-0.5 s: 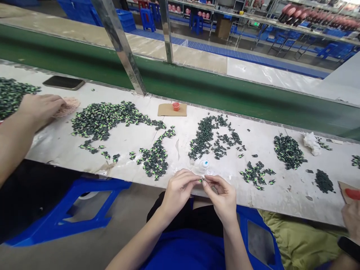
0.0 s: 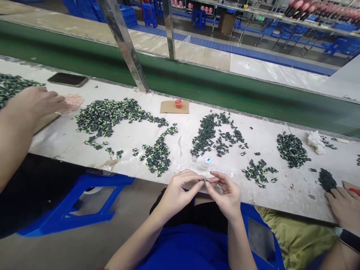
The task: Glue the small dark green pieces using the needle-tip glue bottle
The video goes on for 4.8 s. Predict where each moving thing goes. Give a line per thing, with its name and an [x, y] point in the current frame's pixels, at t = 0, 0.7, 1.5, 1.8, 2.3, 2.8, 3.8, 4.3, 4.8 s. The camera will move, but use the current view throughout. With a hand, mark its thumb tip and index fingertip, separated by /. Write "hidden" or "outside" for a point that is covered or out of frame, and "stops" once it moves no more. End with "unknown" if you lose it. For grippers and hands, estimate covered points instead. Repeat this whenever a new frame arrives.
needle-tip glue bottle: [206, 163] [206, 163] [205, 162] [219, 170] [229, 173] [220, 172] stops
dark and lime green piece: hidden hidden hidden [181, 137] [198, 171] stops
left hand: [203, 183]/[207, 181] [205, 186]/[208, 185] [170, 133]/[176, 137] [174, 137]/[183, 140] [197, 172]/[198, 171] [195, 170]/[197, 168] stops
right hand: [207, 184]/[209, 174] [207, 186]/[213, 178] [198, 165]/[203, 157] [210, 173]/[215, 171] [224, 170]/[223, 170] [218, 167]/[219, 176] [216, 167]/[217, 176] [217, 166]/[218, 174] [220, 166]/[221, 175]

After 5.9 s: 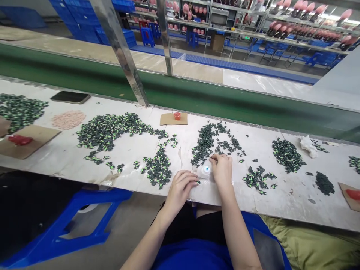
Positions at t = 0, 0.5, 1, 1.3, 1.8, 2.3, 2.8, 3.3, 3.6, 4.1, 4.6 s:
needle-tip glue bottle: [206, 170] [206, 170] [206, 170] [206, 170] [206, 170] [206, 170] [206, 170] [217, 174] [227, 181] [220, 177] [219, 178]
dark and lime green piece: [199, 181] [205, 189] [204, 192] [205, 193] [204, 189] [211, 190] hidden hidden hidden hidden hidden
dark and lime green piece: hidden hidden hidden hidden hidden hidden hidden [186, 161] [199, 180] stops
small dark green piece: [210, 157] [208, 187] [205, 191] [206, 192] [204, 189] [212, 190] hidden hidden hidden hidden hidden
left hand: [195, 181]/[200, 182] [202, 189]/[206, 187] [199, 190]/[207, 191] [199, 190]/[206, 192] [201, 192]/[207, 188] [202, 194]/[208, 181] [176, 145]/[170, 146] [184, 164]/[187, 162] [197, 181]/[201, 171] [196, 179]/[198, 168] [196, 179]/[198, 168]
right hand: [211, 156]/[208, 158] [212, 191]/[206, 190] [208, 194]/[201, 192] [209, 194]/[206, 198] [206, 192]/[206, 195] [217, 191]/[216, 193] [212, 178]/[223, 165] [209, 180]/[215, 177] [228, 176]/[225, 182] [219, 173]/[219, 178] [218, 174]/[219, 178]

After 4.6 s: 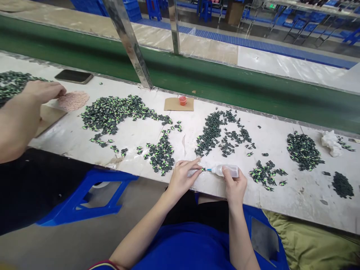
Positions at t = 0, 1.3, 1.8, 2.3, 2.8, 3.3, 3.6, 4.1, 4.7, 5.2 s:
needle-tip glue bottle: [225, 171] [227, 166] [213, 162] stops
dark and lime green piece: [204, 170] [204, 170] [204, 172] [204, 171] [207, 175] [208, 180] [209, 182] [209, 182] [210, 189] [238, 182]
small dark green piece: hidden hidden hidden [227, 155] [223, 178] [211, 179] [210, 180] [210, 181] [210, 188] [239, 182]
left hand: [200, 170]/[203, 159] [201, 171]/[203, 163] [200, 172]/[203, 169] [203, 175]/[205, 169] [204, 176]/[207, 173] [206, 180]/[211, 179] [206, 181]/[211, 182] [208, 184]/[213, 183] [206, 188]/[212, 188] [204, 183]/[210, 171]
right hand: [224, 167]/[224, 171] [223, 169]/[232, 168] [235, 158]/[230, 157] [227, 156]/[227, 157] [227, 179]/[223, 177] [212, 182]/[210, 182] [211, 184]/[211, 178] [211, 185]/[214, 176] [210, 188]/[213, 183] [240, 185]/[238, 182]

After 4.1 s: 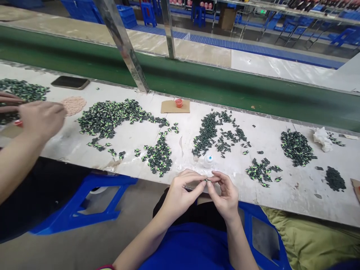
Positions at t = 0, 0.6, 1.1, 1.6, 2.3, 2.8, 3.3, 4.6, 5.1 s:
needle-tip glue bottle: [209, 160] [209, 160] [209, 160] [209, 160] [240, 171] [222, 169] [219, 168] [220, 169] [227, 165]
dark and lime green piece: [206, 180] [207, 186] [234, 179] hidden hidden hidden hidden hidden hidden
small dark green piece: [207, 179] [207, 186] [235, 179] hidden hidden hidden hidden hidden hidden
left hand: [205, 182]/[210, 180] [204, 186]/[209, 186] [201, 181]/[206, 169] [169, 152]/[172, 156] [201, 171]/[200, 171] [195, 168]/[198, 169] [195, 169]/[197, 169] stops
right hand: [208, 183]/[211, 174] [207, 186]/[210, 180] [237, 182]/[234, 180] [202, 165]/[208, 156] [243, 169]/[238, 174] [220, 166]/[221, 170] [218, 166]/[220, 171] [218, 166]/[221, 172] [222, 169]/[231, 169]

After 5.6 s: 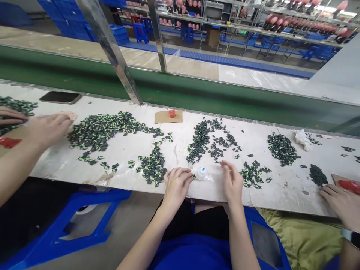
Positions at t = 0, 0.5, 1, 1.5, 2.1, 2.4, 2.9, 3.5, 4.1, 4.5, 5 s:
needle-tip glue bottle: [201, 173] [201, 173] [201, 173] [201, 173] [201, 173] [201, 173] [201, 173] [201, 173] [201, 173] [201, 172] [217, 176]
dark and lime green piece: [193, 176] [189, 177] [196, 188] [198, 186] [202, 188] [203, 189] [203, 189] [202, 196] [236, 176] hidden hidden
small dark green piece: hidden hidden [222, 160] [220, 168] [204, 186] [204, 187] [204, 188] [203, 195] [237, 175] hidden hidden
left hand: [190, 177]/[193, 177] [184, 179]/[187, 180] [192, 189]/[195, 188] [195, 187]/[198, 185] [197, 189]/[205, 185] [197, 188]/[205, 188] [201, 190]/[207, 189] [201, 195]/[205, 194] [170, 176]/[173, 171] [166, 169]/[171, 171] [188, 176]/[192, 176]
right hand: [223, 166]/[220, 163] [218, 163]/[214, 162] [226, 161]/[222, 161] [223, 172]/[218, 169] [205, 191]/[202, 188] [206, 191]/[203, 189] [204, 191]/[207, 181] [203, 196]/[205, 185] [237, 178]/[238, 175] [195, 179]/[199, 166] [212, 178]/[214, 173]

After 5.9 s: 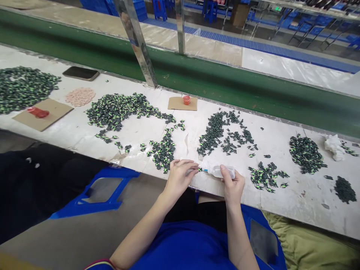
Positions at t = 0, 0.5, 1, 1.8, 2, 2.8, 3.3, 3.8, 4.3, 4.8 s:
needle-tip glue bottle: [222, 172] [221, 172] [221, 171] [223, 172] [235, 170] [211, 163] stops
dark and lime green piece: [200, 170] [200, 169] [200, 169] [200, 170] [200, 169] [200, 171] [201, 172] [208, 174] [208, 181] [210, 183]
small dark green piece: hidden hidden hidden hidden hidden [228, 152] [231, 150] [211, 173] [210, 179] [211, 182]
left hand: [197, 170]/[199, 169] [197, 170]/[198, 169] [197, 170]/[198, 169] [197, 170]/[198, 169] [196, 171]/[199, 169] [195, 170]/[200, 171] [197, 172]/[201, 172] [204, 174]/[210, 173] [203, 177]/[211, 180] [207, 184]/[213, 182]
right hand: [221, 166]/[222, 178] [221, 166]/[222, 179] [221, 166]/[221, 177] [222, 166]/[223, 178] [237, 168]/[231, 169] [232, 155]/[225, 154] [233, 159]/[228, 152] [212, 177]/[209, 174] [210, 182]/[211, 174] [212, 186]/[215, 176]

